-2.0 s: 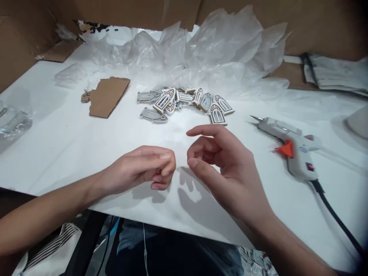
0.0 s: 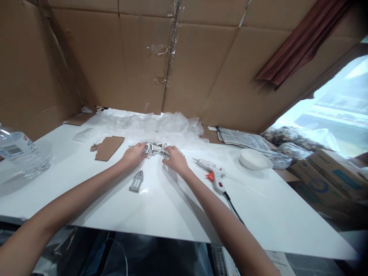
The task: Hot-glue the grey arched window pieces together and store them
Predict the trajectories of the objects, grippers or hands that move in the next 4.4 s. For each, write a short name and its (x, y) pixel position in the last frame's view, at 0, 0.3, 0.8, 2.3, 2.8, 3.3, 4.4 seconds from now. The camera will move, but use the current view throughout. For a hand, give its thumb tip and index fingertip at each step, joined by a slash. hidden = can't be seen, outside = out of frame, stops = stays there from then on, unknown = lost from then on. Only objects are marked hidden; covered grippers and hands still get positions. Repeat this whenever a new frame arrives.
grey arched window piece: (133, 148) (134, 162) (126, 178) (137, 183) stops
grey arched window piece: hidden (165, 151) (165, 159) (158, 183) stops
grey arched window piece: hidden hidden hidden (127, 178) (123, 179) (127, 183) (124, 185)
grey arched window piece: hidden hidden hidden (180, 153) (176, 152) (176, 152) (179, 187)
left hand: (145, 155)/(147, 147) (132, 162)/(136, 152) (126, 177)/(130, 162) (131, 181)/(133, 172) (127, 181)/(128, 171) (131, 186)/(133, 177) (153, 157)/(153, 145)
right hand: (166, 160)/(165, 151) (166, 155)/(167, 151) (167, 167)/(164, 165) (167, 190)/(159, 177) (178, 155)/(177, 151) (178, 155)/(176, 149) (164, 155)/(165, 149)

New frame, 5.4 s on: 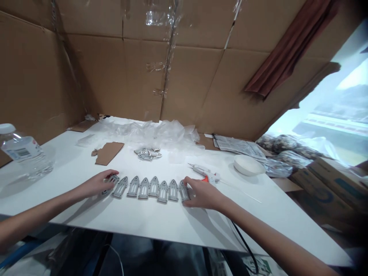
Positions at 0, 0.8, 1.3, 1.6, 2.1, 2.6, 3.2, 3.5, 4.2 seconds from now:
grey arched window piece: hidden (159, 152) (177, 171) stops
grey arched window piece: hidden (149, 157) (151, 162) (158, 170) stops
grey arched window piece: hidden hidden hidden (153, 152) (153, 147) (164, 155) (168, 167) stops
grey arched window piece: hidden hidden hidden hidden (146, 146) (152, 147) (152, 154) (148, 165) (147, 168)
left hand: (115, 183)/(119, 174) (147, 161)/(150, 153) (146, 163)/(156, 161) (150, 169)/(162, 172) (144, 146)/(148, 144) (152, 149)/(151, 145) (151, 156)/(153, 148) (147, 170)/(151, 159) (140, 154)/(140, 150)
right hand: (187, 204)/(187, 188) (164, 154)/(162, 154) (176, 168)/(172, 169) (157, 152)/(160, 150) (156, 149)/(157, 146) (170, 156)/(169, 160) (170, 169)/(173, 170) (159, 158)/(159, 155) (148, 154)/(147, 151)

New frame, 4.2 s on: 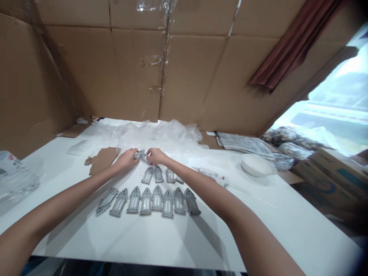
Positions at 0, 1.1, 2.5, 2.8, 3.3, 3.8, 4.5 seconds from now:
grey arched window piece: (107, 201) (106, 200) hidden (121, 208) (123, 209) stops
grey arched window piece: (137, 156) (126, 175) stops
grey arched window piece: (144, 156) (136, 174) stops
left hand: (138, 159)/(139, 154) (102, 215)/(118, 186) unknown
right hand: (147, 159)/(146, 156) (204, 161)/(203, 159) (262, 165)/(257, 163) (255, 167)/(252, 161) (258, 165)/(254, 163) (259, 165)/(254, 161) (255, 166)/(252, 163)

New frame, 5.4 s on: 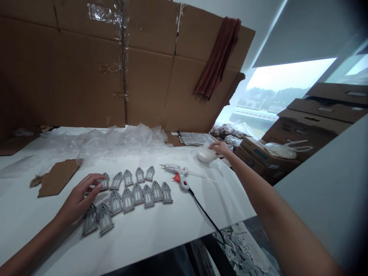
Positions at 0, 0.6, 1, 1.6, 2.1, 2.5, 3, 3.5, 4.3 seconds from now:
small stack of translucent plastic sheets: hidden (207, 147) (179, 141) (126, 180) (124, 180) (125, 181) (126, 181) (126, 182) (129, 185)
left hand: (102, 186)/(105, 179) (108, 186)/(112, 178) (124, 177)/(127, 171) (131, 180)/(134, 178) (128, 178)/(130, 175) (127, 178)/(129, 175) (129, 180)/(131, 177) (131, 181)/(132, 178) (135, 185)/(136, 182)
right hand: (209, 148)/(210, 148) (208, 149)/(210, 150) (180, 144)/(179, 145) (131, 186)/(130, 186) (148, 169)/(146, 171) (164, 188)/(160, 188) (167, 191)/(163, 191) (162, 176)/(158, 174) (139, 184)/(141, 184)

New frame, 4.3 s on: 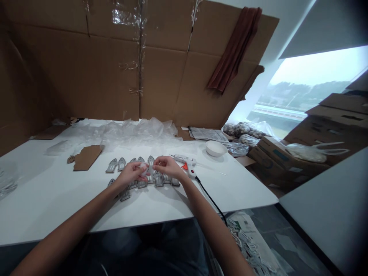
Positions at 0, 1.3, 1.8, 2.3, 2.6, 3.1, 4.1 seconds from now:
small stack of translucent plastic sheets: (144, 167) (136, 163) (136, 161) (135, 162) (135, 161) (134, 161) (139, 165)
left hand: (149, 167)/(149, 167) (140, 160)/(141, 160) (138, 159)/(139, 159) (138, 158)/(139, 158) (137, 158)/(138, 158) (136, 158)/(138, 158) (146, 169)/(144, 167)

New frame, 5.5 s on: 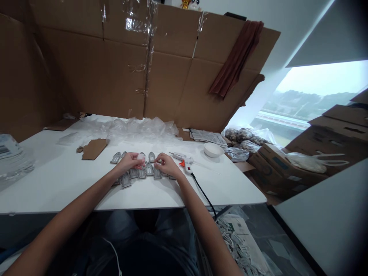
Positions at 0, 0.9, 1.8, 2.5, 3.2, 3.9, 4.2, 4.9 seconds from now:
small stack of translucent plastic sheets: (141, 158) (138, 157) (139, 161) (135, 157) (136, 156) (130, 154) (131, 153) (128, 151)
left hand: (145, 161)/(144, 161) (143, 156)/(139, 163) (141, 156)/(142, 161) (138, 154)/(135, 158) (138, 154)/(136, 159) (134, 149)/(131, 157) (134, 150)/(131, 158) (132, 147)/(131, 152)
right hand: (155, 164)/(154, 163) (153, 170)/(150, 171) (147, 158)/(146, 160) (140, 158)/(140, 157) (142, 155)/(142, 157) (138, 164)/(136, 165) (137, 172)/(135, 172) (134, 162)/(135, 164)

